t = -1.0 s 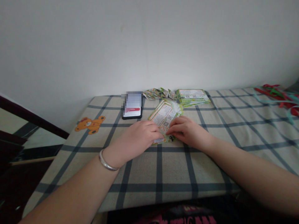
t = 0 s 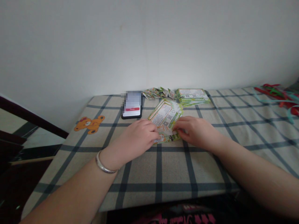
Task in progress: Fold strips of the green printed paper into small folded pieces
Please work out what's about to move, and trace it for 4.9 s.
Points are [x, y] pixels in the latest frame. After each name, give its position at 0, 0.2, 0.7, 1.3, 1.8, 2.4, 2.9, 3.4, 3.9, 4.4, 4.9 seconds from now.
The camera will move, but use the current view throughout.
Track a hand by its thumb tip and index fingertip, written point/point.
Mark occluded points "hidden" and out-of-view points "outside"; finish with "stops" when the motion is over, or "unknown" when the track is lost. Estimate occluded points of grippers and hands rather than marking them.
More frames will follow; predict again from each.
left hand: [156, 139]/[158, 141] [157, 139]/[159, 137] [156, 139]/[156, 139] [158, 141]/[154, 141] [159, 144]/[154, 141] [163, 136]/[155, 139] [161, 134]/[156, 135] [157, 132]/[154, 132] [154, 134]/[155, 132] [156, 139]/[158, 141] [156, 140]/[157, 142]
right hand: [179, 131]/[175, 131] [176, 133]/[173, 131] [180, 135]/[176, 138] [177, 139]/[179, 139] [169, 143]/[168, 141] [168, 134]/[172, 138] [167, 133]/[170, 134] [167, 133]/[170, 133] [167, 133]/[170, 133] [168, 134]/[167, 135] [170, 136]/[165, 138]

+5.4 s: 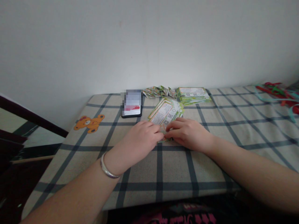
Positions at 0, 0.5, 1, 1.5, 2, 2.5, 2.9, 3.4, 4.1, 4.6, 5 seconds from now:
folded green printed paper: [165, 133] [166, 133] [167, 134] [167, 134] [167, 134] [167, 133] [165, 135] [166, 135] [170, 130] [168, 128] [168, 128]
left hand: [158, 139]/[158, 141] [155, 137]/[158, 140] [151, 137]/[154, 141] [149, 137]/[155, 142] [149, 134]/[151, 141] [156, 135]/[162, 128] [159, 137]/[165, 125] [159, 136]/[168, 125] [163, 132]/[168, 129] [163, 132]/[162, 131] [155, 127]/[158, 128]
right hand: [171, 136]/[165, 138] [179, 134]/[174, 137] [184, 133]/[178, 137] [186, 133]/[181, 137] [185, 126]/[181, 127] [174, 134]/[170, 131] [172, 135]/[169, 131] [172, 134]/[173, 130] [177, 129]/[177, 130] [175, 131]/[174, 133] [176, 130]/[172, 127]

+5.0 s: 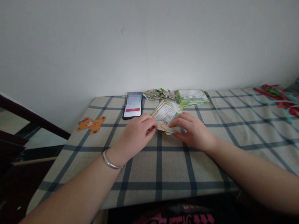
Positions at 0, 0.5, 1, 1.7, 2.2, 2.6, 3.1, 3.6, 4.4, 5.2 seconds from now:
folded green printed paper: [166, 129] [165, 132] [163, 137] [163, 136] [164, 134] [164, 133] stops
left hand: [154, 128]/[157, 129] [153, 129]/[156, 131] [153, 130]/[158, 132] [156, 130]/[163, 129] [160, 136]/[160, 136] [162, 137]/[159, 136] [162, 134]/[158, 135] [160, 133]/[158, 134] [156, 133]/[155, 133] [153, 132]/[152, 134]
right hand: [174, 131]/[170, 128] [173, 131]/[169, 129] [172, 136]/[167, 136] [171, 137]/[170, 137] [169, 138]/[170, 138] [169, 135]/[171, 137] [168, 132]/[171, 135] [168, 130]/[170, 133] stops

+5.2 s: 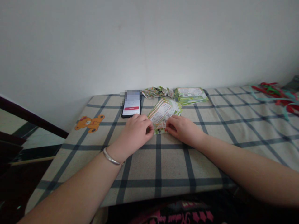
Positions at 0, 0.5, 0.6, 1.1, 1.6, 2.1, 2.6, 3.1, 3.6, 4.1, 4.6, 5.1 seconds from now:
left hand: [152, 130]/[150, 132] [157, 133]/[161, 134] [157, 134]/[161, 134] [158, 136]/[160, 135] [160, 137]/[166, 133] [157, 138]/[164, 135] [159, 137]/[161, 138] [151, 135]/[155, 138] [147, 135]/[151, 139] [147, 135]/[151, 139] [148, 132]/[150, 136] [156, 136]/[160, 124]
right hand: [166, 128]/[168, 128] [168, 128]/[168, 129] [169, 129]/[168, 129] [171, 128]/[169, 129] [171, 128]/[169, 129] [172, 133]/[165, 135] [172, 133]/[170, 135] [178, 132]/[174, 134] [182, 131]/[178, 134] [184, 131]/[181, 135] [178, 131]/[176, 126] [171, 131]/[169, 128]

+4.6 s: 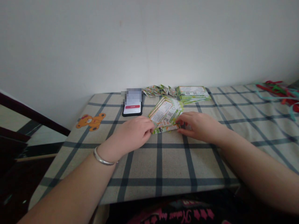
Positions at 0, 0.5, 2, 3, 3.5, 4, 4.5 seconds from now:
folded green printed paper: [166, 129] [165, 130] [164, 127] [165, 125] [165, 124] stops
left hand: [149, 130]/[151, 134] [157, 135]/[161, 123] [160, 131]/[156, 132] [160, 129]/[158, 126] [160, 129]/[160, 126] [161, 129]/[160, 129] [161, 130]/[160, 131]
right hand: [180, 129]/[177, 125] [173, 130]/[171, 127] [170, 127]/[170, 128] [172, 124]/[172, 123] [172, 124]/[170, 123] [172, 125]/[168, 125] [171, 126]/[170, 127]

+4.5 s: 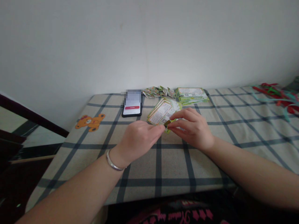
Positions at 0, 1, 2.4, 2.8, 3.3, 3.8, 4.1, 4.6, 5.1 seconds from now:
left hand: [161, 131]/[160, 132] [161, 131]/[157, 134] [159, 130]/[156, 130] [159, 132]/[158, 127] [160, 129]/[158, 128] [159, 126]/[153, 131] [156, 126]/[153, 130] [156, 126]/[153, 130] [155, 128]/[157, 112]
right hand: [171, 127]/[169, 128] [168, 130]/[167, 131] [169, 125]/[171, 126] [167, 128]/[166, 128] [168, 127]/[168, 128] [171, 123]/[171, 124] [173, 119]/[172, 120] [173, 118]/[171, 118] [168, 126]/[165, 124]

